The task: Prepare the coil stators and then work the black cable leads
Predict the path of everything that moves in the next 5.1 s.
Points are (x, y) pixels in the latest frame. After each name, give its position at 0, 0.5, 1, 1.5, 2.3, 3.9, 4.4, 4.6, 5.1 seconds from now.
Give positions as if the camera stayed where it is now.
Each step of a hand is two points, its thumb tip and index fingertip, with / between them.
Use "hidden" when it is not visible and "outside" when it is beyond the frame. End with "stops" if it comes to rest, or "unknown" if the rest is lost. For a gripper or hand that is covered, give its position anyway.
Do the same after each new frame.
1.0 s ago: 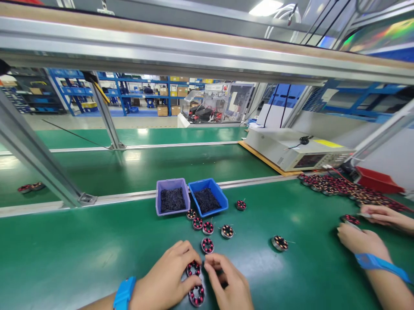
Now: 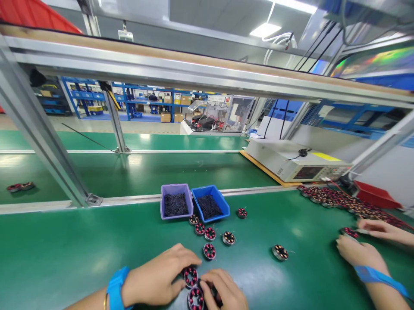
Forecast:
red-wound coil stator: (190, 276) (200, 272) (144, 208) (57, 186) stops
red-wound coil stator: (210, 251) (210, 251) (210, 251) (210, 251) (194, 280) (195, 282) (198, 290) stops
red-wound coil stator: (210, 234) (210, 234) (210, 234) (210, 234) (210, 234) (210, 234) (210, 234) (212, 233) (209, 251)
left hand: (187, 283)/(205, 267) (197, 286)/(203, 261) (147, 209)/(143, 209) (158, 187)/(156, 182) (203, 289)/(197, 272) (202, 295)/(197, 275) (200, 287)/(195, 272) (208, 237)/(213, 236) (200, 257)/(228, 263)
right hand: (207, 275)/(201, 280) (220, 275)/(204, 264) (214, 202)/(212, 201) (204, 199)/(206, 197) (215, 260)/(212, 271) unknown

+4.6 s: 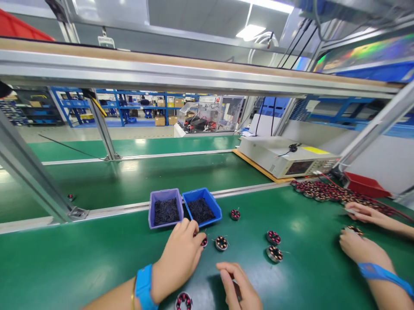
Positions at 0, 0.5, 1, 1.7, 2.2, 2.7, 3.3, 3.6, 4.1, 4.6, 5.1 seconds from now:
red-wound coil stator: (202, 240) (198, 259) (194, 283) (193, 283) (189, 282) (167, 274) (132, 230) (104, 196) stops
red-wound coil stator: (190, 236) (190, 236) (190, 236) (190, 236) (190, 236) (190, 236) (190, 236) (191, 236) (193, 268) (202, 275) (201, 295)
copper-wound coil stator: (184, 227) (184, 227) (184, 227) (184, 227) (184, 227) (184, 227) (184, 227) (185, 226) (183, 237) (181, 251) (179, 267)
left hand: (197, 245)/(202, 244) (187, 268)/(216, 273) outside/(196, 278) (203, 306)/(196, 278) (201, 303)/(193, 274) (159, 265)/(167, 254) (138, 192)/(137, 188) (187, 244)/(193, 238) (185, 275)/(192, 267) (206, 299)/(206, 271) (205, 299)/(207, 286)

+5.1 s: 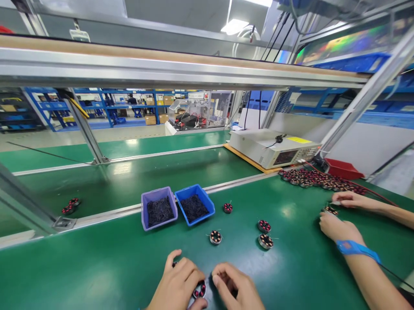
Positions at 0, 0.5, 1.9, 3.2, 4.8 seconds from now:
red-wound coil stator: (199, 288) (198, 291) (199, 290) (188, 249) (188, 249)
copper-wound coil stator: (176, 264) (176, 264) (176, 264) (185, 299) (187, 299)
left hand: (202, 292)/(204, 280) (205, 292)/(204, 279) (205, 295)/(203, 283) outside/(192, 279) (180, 305)/(193, 290)
right hand: (214, 272)/(213, 284) (213, 270)/(213, 283) (210, 272)/(211, 282) (205, 283)/(202, 286) unknown

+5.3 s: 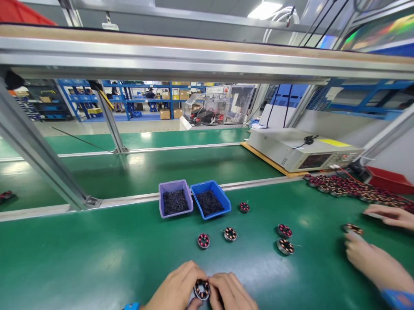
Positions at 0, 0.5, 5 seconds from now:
copper-wound coil stator: (230, 234) (230, 234) (212, 298)
left hand: (190, 293)/(206, 283) (204, 251)/(203, 233) (220, 307)/(208, 288)

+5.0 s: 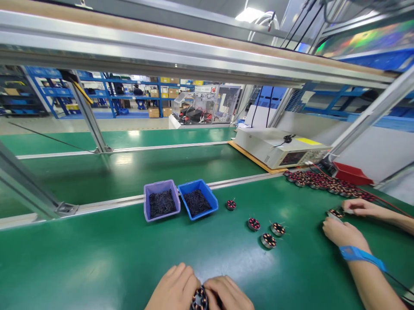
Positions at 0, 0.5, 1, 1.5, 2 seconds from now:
copper-wound coil stator: (199, 299) (192, 282) hidden hidden hidden
red-wound coil stator: (254, 224) (227, 247) (198, 272) (192, 289) (193, 291)
left hand: (206, 309)/(195, 289) (192, 281)/(191, 274) (195, 275)/(207, 268) (205, 306)/(195, 279) (201, 305)/(195, 281)

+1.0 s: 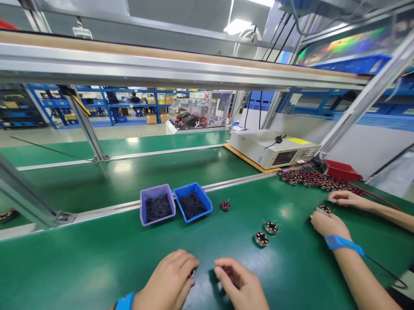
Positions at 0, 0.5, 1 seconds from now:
red-wound coil stator: (192, 272) (187, 290) (188, 291)
left hand: (189, 276)/(201, 267) (200, 305)/(189, 279) (196, 305)/(189, 281)
right hand: (215, 262)/(213, 264) (199, 271)/(198, 274) (199, 270)/(198, 274)

